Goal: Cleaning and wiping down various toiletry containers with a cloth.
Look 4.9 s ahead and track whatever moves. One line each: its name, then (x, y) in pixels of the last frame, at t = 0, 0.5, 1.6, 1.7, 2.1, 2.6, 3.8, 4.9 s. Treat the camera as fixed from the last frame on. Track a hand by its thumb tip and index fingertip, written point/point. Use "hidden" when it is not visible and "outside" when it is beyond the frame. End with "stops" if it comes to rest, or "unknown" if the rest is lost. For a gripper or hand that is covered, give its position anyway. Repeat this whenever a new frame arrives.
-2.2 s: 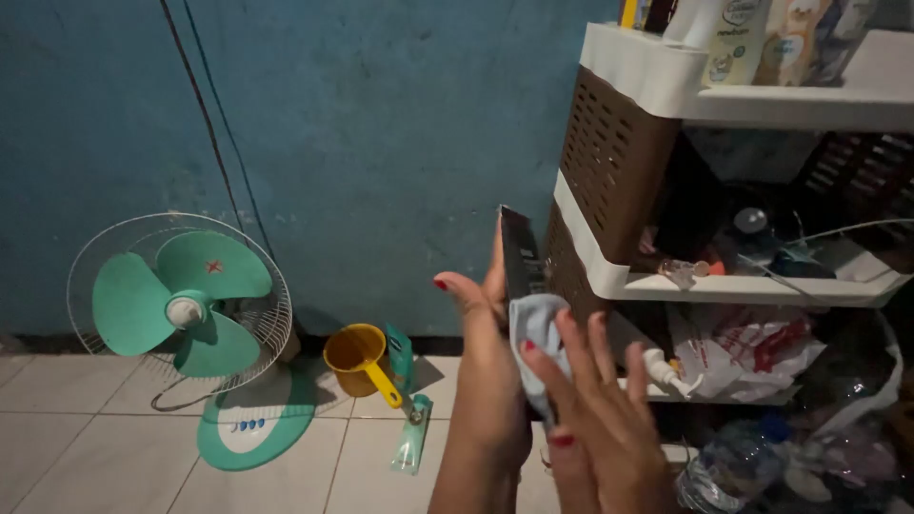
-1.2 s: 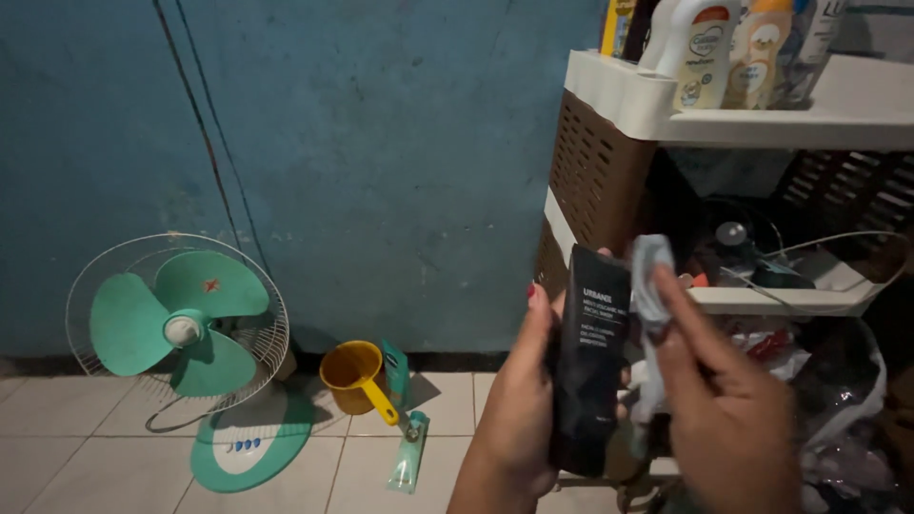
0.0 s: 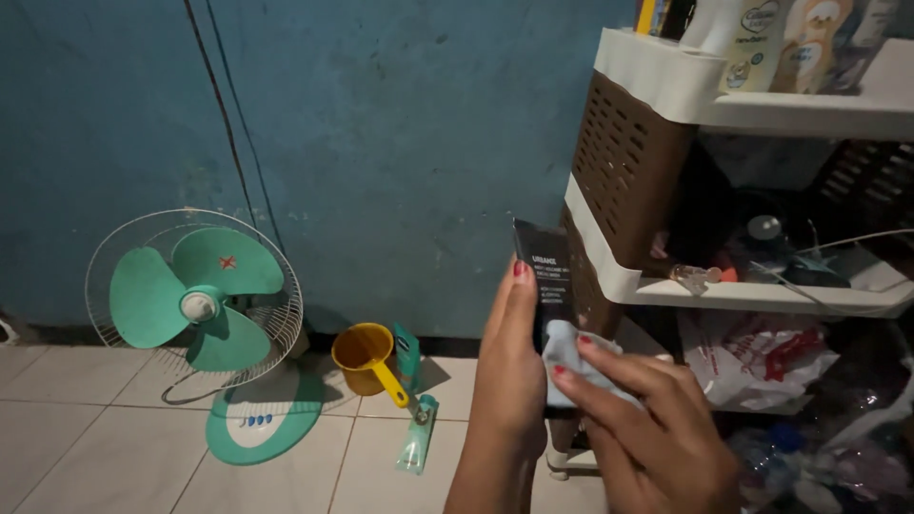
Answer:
black facial wash tube: (551, 303) (570, 294) (613, 328) (595, 315) (567, 300) (590, 299) (539, 293) (539, 293)
light blue cloth: (576, 363) (587, 331) (661, 319) (624, 344) (584, 377) (647, 358) (595, 370) (661, 373)
left hand: (518, 276)/(552, 256) (532, 278)/(556, 258) (553, 281)/(621, 289) (529, 283)/(586, 276) (495, 280)/(561, 268) (541, 276)/(578, 251) (487, 283)/(532, 237) (481, 285)/(526, 237)
right hand: (581, 405)/(561, 368) (603, 371)/(590, 326) (656, 323)/(653, 276) (628, 353)/(624, 308) (587, 410)/(576, 367) (626, 354)/(627, 317) (611, 415)/(604, 378) (655, 380)/(665, 357)

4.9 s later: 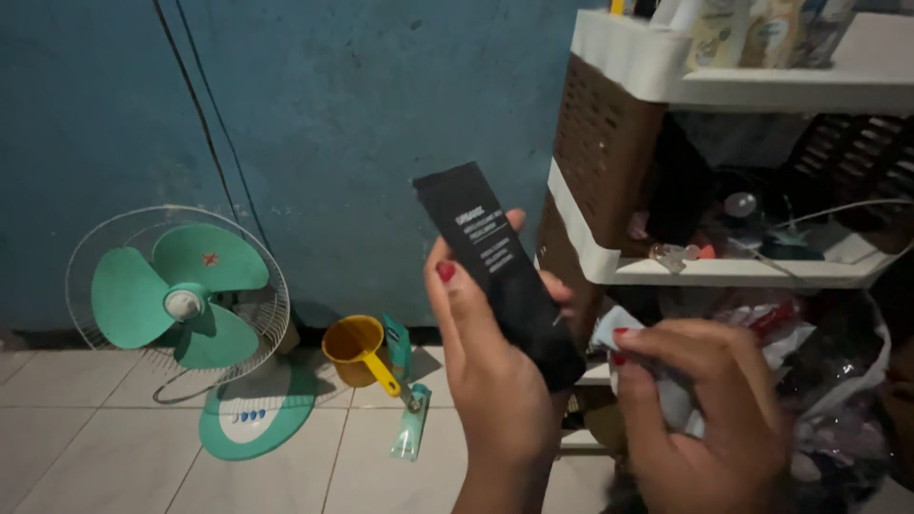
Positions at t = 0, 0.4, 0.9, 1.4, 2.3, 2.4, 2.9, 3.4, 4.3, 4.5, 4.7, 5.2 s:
black facial wash tube: (504, 274) (503, 276) (509, 279) (515, 272) (544, 291) (558, 287) (634, 300) (538, 269) (580, 288) (539, 286) (524, 284) (587, 290)
light blue cloth: (628, 350) (585, 341) (616, 345) (573, 350) (620, 315) (623, 327) (592, 366) (626, 356) (597, 296) (543, 366) (605, 356) (603, 284)
left hand: (444, 267)/(491, 218) (458, 269)/(465, 225) (454, 264)/(484, 220) (477, 261)/(462, 221) (568, 282)/(531, 236) (596, 296)/(557, 234) (671, 382)/(617, 263) (505, 266)/(526, 240) (541, 283)/(546, 237) (493, 273)/(523, 229) (503, 262)/(523, 227) (544, 275)/(593, 286)
right hand: (623, 357)/(632, 334) (620, 379)/(590, 352) (631, 359)/(615, 336) (591, 381)/(556, 357) (638, 328)/(617, 301) (643, 321)/(597, 319) (612, 334)/(559, 349) (673, 334)/(608, 314) (616, 312)/(612, 279) (567, 375)/(559, 352) (598, 360)/(589, 341) (612, 312)/(602, 290)

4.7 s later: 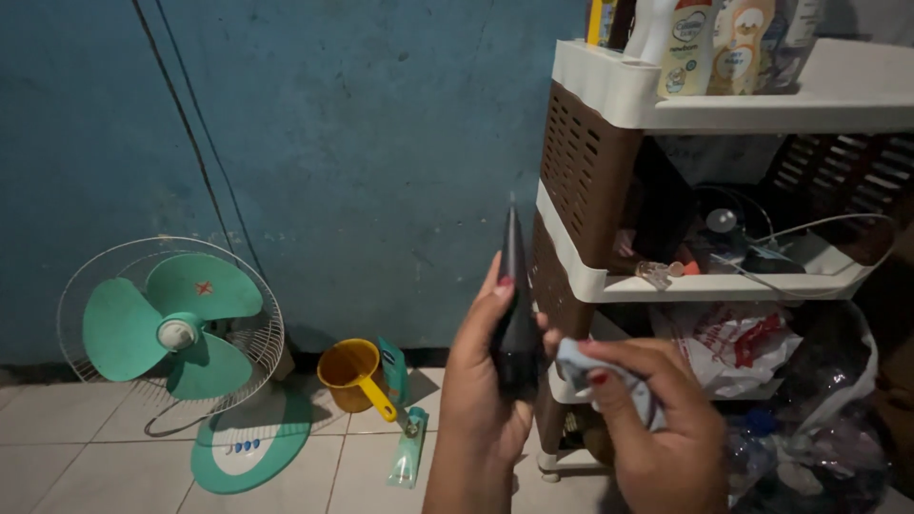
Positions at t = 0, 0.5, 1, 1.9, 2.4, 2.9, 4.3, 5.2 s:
black facial wash tube: (517, 307) (576, 311) (524, 301) (553, 294) (577, 311) (562, 313) (524, 297) (534, 296)
light blue cloth: (596, 374) (589, 306) (528, 354) (561, 369) (591, 312) (581, 306) (518, 339) (502, 338)
left hand: (496, 286)/(515, 252) (535, 298)/(582, 307) (479, 292)/(527, 298) (515, 285)/(543, 247) (539, 297)/(567, 262) (526, 301)/(556, 269) (463, 287)/(522, 256) (423, 299)/(516, 261)
right hand: (589, 378)/(580, 360) (599, 332)/(588, 312) (560, 383)/(537, 361) (578, 393)/(566, 379) (613, 343)/(610, 304) (598, 344)/(578, 304) (536, 375)/(523, 342) (548, 363)/(515, 338)

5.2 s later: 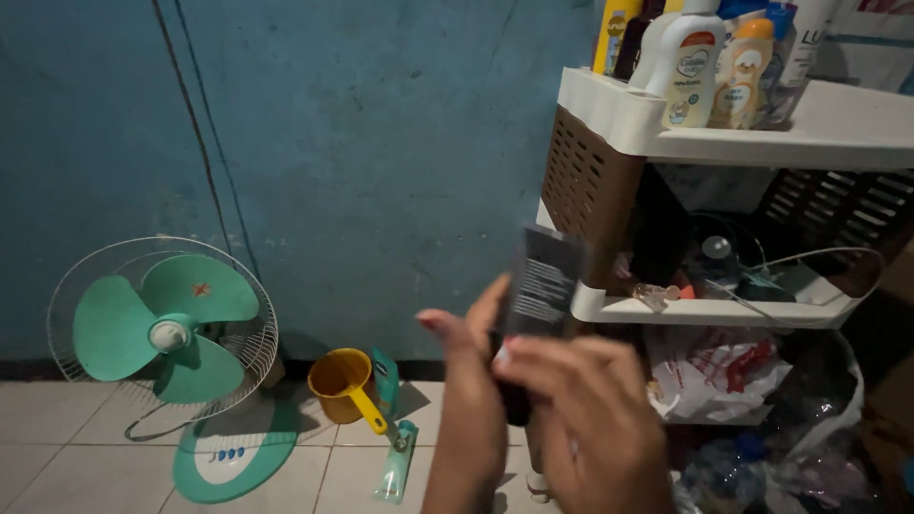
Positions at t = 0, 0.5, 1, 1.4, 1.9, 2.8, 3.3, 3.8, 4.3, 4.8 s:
black facial wash tube: (537, 314) (547, 327) (522, 320) (558, 348) (534, 330) (549, 330) (544, 332) (563, 340) (564, 361) (574, 359)
light blue cloth: (506, 354) (558, 324) (528, 384) (626, 326) (540, 380) (542, 359) (566, 331) (587, 336) (575, 337) (587, 335)
left hand: (428, 313)/(520, 279) (512, 306)/(527, 251) (471, 300)/(516, 287) (496, 304)/(559, 309) (456, 297)/(533, 289) (479, 302)/(547, 301) (508, 307)/(545, 298) (527, 312)/(557, 284) (533, 312)/(573, 294) (553, 317)/(595, 309)
right hand: (550, 381)/(519, 355) (590, 363)/(562, 343) (567, 410)/(530, 392) (613, 310)/(605, 278) (570, 421)/(532, 405) (576, 393)/(541, 369) (592, 365)/(579, 332) (602, 371)/(585, 344) stops

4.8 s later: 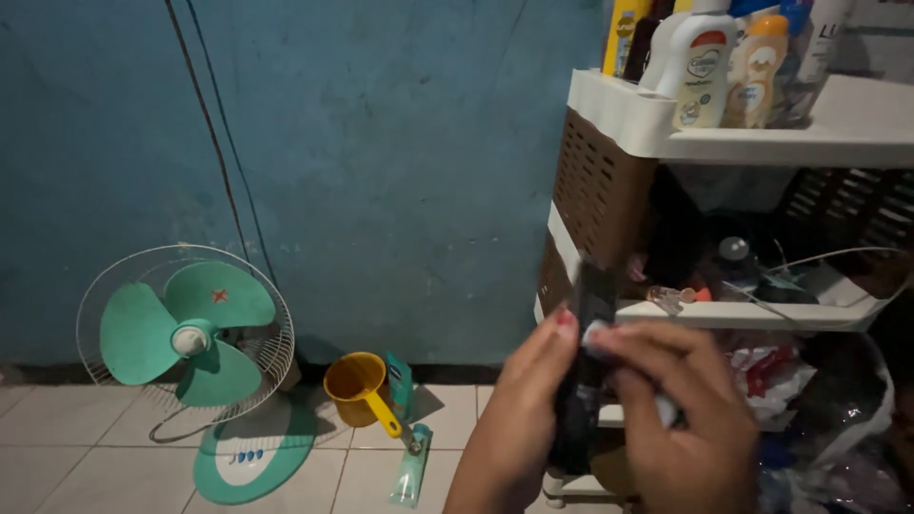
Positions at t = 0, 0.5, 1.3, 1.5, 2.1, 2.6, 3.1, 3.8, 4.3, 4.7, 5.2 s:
black facial wash tube: (583, 361) (530, 331) (522, 327) (559, 331) (563, 332) (551, 337) (547, 337) (617, 361) (599, 359) (581, 345) (543, 332)
light blue cloth: (596, 337) (549, 384) (546, 389) (566, 384) (575, 350) (576, 345) (572, 341) (683, 318) (656, 343) (563, 378) (635, 393)
left hand: (561, 319)/(604, 311) (484, 299)/(533, 305) (472, 299)/(481, 261) (507, 290)/(532, 261) (521, 311)/(579, 352) (505, 307)/(546, 294) (504, 303)/(546, 304) (589, 317)/(630, 319) (563, 317)/(608, 323) (498, 307)/(583, 311) (508, 297)/(549, 289)
right hand: (611, 375)/(593, 345) (582, 422)/(559, 401) (573, 421)/(548, 402) (581, 415)/(562, 396) (609, 386)/(588, 351) (595, 383)/(573, 356) (605, 378)/(587, 345) (670, 304)/(670, 272) (645, 350)/(636, 315) (615, 406)/(574, 381) (634, 402)/(616, 380)

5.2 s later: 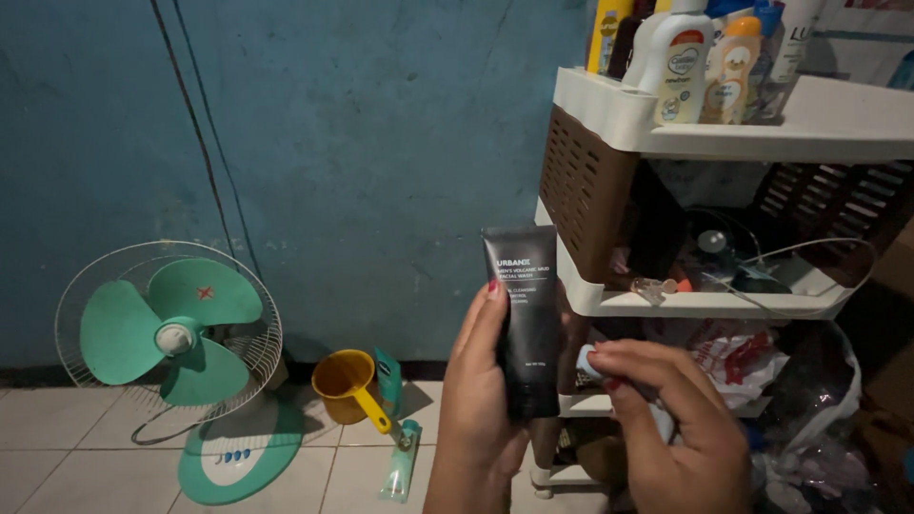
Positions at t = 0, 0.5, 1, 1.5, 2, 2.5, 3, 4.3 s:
black facial wash tube: (526, 320) (541, 320) (517, 322) (546, 319) (577, 328) (592, 310) (590, 329) (593, 309)
light blue cloth: (614, 377) (607, 370) (594, 400) (626, 383) (619, 444) (646, 394) (620, 431) (596, 367)
left hand: (492, 287)/(531, 278) (498, 292)/(534, 268) (454, 304)/(494, 255) (581, 315)/(557, 306) (598, 373)/(577, 292) (625, 336)/(598, 313) (583, 354)/(567, 276) (532, 311)/(583, 292)
right hand: (613, 386)/(596, 365) (591, 370)/(584, 340) (554, 418)/(571, 354) (583, 401)/(619, 336) (675, 361)/(611, 380) (682, 359)/(636, 349) (663, 358)/(596, 380) (592, 408)/(589, 367)

